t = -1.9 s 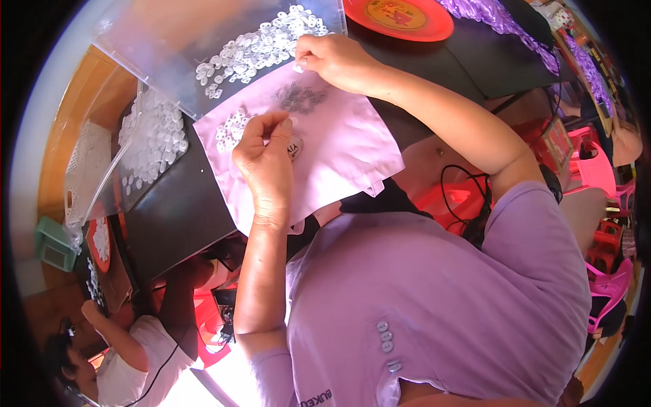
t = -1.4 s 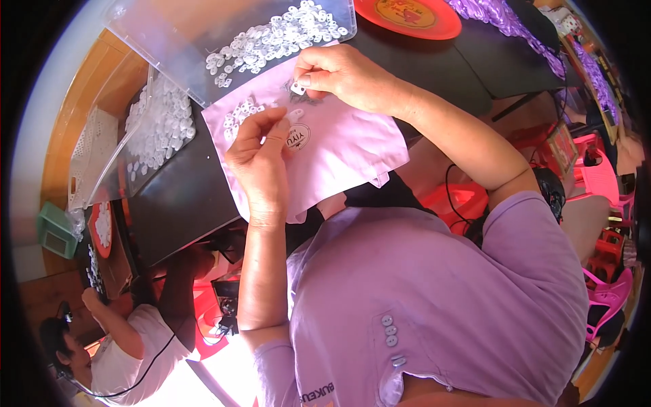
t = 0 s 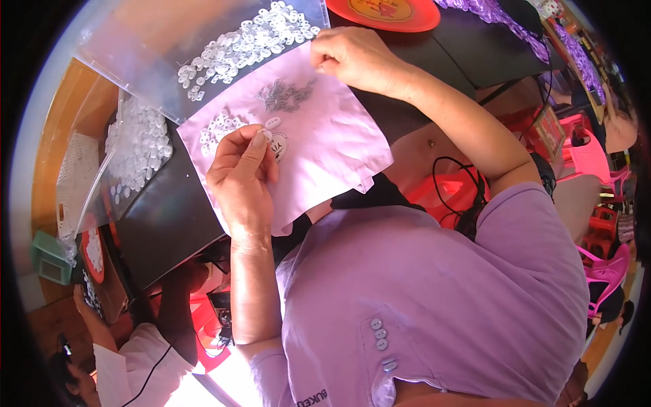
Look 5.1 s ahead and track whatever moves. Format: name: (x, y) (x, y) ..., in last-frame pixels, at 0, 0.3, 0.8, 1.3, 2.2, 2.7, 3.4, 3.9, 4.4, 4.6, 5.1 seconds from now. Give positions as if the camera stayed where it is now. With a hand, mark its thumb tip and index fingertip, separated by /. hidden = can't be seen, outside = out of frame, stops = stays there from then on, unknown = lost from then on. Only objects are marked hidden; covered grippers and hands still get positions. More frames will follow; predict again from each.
small white plastic plate with holes: (267, 134) (272, 135) (272, 132) (267, 131) (248, 125) hidden hidden (252, 121) (240, 126) (235, 129) (235, 129)
small metal pin: hidden hidden hidden (278, 77) (249, 123) hidden hidden (253, 118) hidden hidden hidden
left hand: (259, 133)/(259, 128) (268, 137)/(269, 131) (271, 137)/(272, 131) (262, 136)/(264, 129) (244, 129)/(245, 126) (248, 129)/(247, 127) (250, 126)/(249, 128) (245, 126)/(246, 122) (250, 129)/(254, 132) (234, 130)/(240, 132) (234, 132)/(239, 133)
right hand: (323, 64)/(322, 63) (312, 69)/(308, 67) (287, 74)/(287, 73) (287, 69)/(282, 67) (254, 117)/(249, 115) (260, 120)/(254, 123) (261, 120)/(247, 122) (260, 113)/(254, 109) (260, 122)/(247, 121) (269, 97)/(266, 92) (281, 116)/(279, 112)

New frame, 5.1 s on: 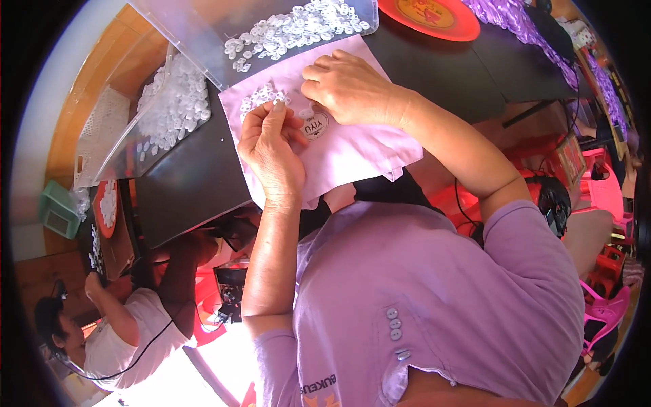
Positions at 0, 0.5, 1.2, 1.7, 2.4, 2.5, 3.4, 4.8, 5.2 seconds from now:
small white plastic plate with holes: (278, 102) (279, 100) (296, 90) (303, 99) (316, 113) (330, 119) (291, 98) stops
round white plastic wheel: hidden (311, 83) (304, 77) (310, 93) (325, 107) (339, 112) (295, 94) stops
left hand: (277, 105)/(281, 107) (276, 105)/(277, 103) (293, 92)/(294, 96) (298, 102)/(300, 103) (319, 121)/(310, 120) (326, 126)/(317, 124) (287, 102)/(290, 104) (292, 103)/(294, 108) (296, 102)/(298, 107)
right hand: (322, 98)/(320, 95) (309, 85)/(300, 80) (305, 75)/(296, 70) (315, 71)/(316, 67) (314, 120)/(314, 108) (295, 109)/(294, 101) (298, 89)/(307, 84) (300, 89)/(301, 94) (300, 90)/(300, 95)

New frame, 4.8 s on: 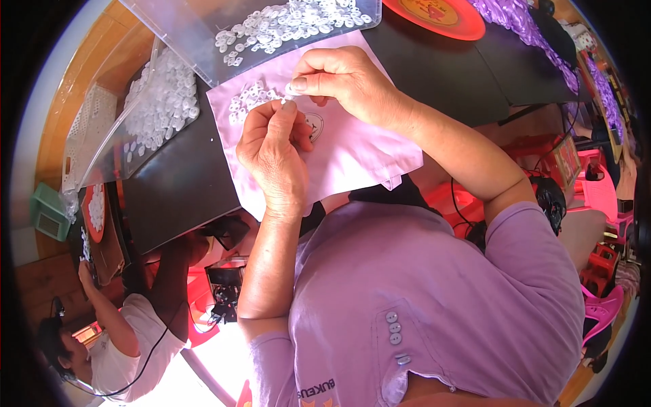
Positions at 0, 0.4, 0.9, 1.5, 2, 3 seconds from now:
small white plastic plate with holes: (287, 100) (290, 99) (291, 100) (300, 107) (299, 119) (302, 118)
round white plastic wheel: (291, 92) (290, 93) (292, 95) (301, 102) (300, 116) (305, 117)
small white plastic plate with holes: (291, 89) (289, 91) (290, 94) (300, 104) (298, 117) (300, 116)
left hand: (286, 102)/(289, 107) (291, 100)/(293, 107) (292, 102)/(294, 108) (309, 111)/(293, 91) (314, 119)/(295, 106) (307, 119)/(292, 105)
right hand: (295, 87)/(297, 92) (295, 88)/(296, 93) (294, 94)/(300, 103) (299, 93)/(305, 109) (301, 110)/(316, 124) (302, 107)/(319, 121)

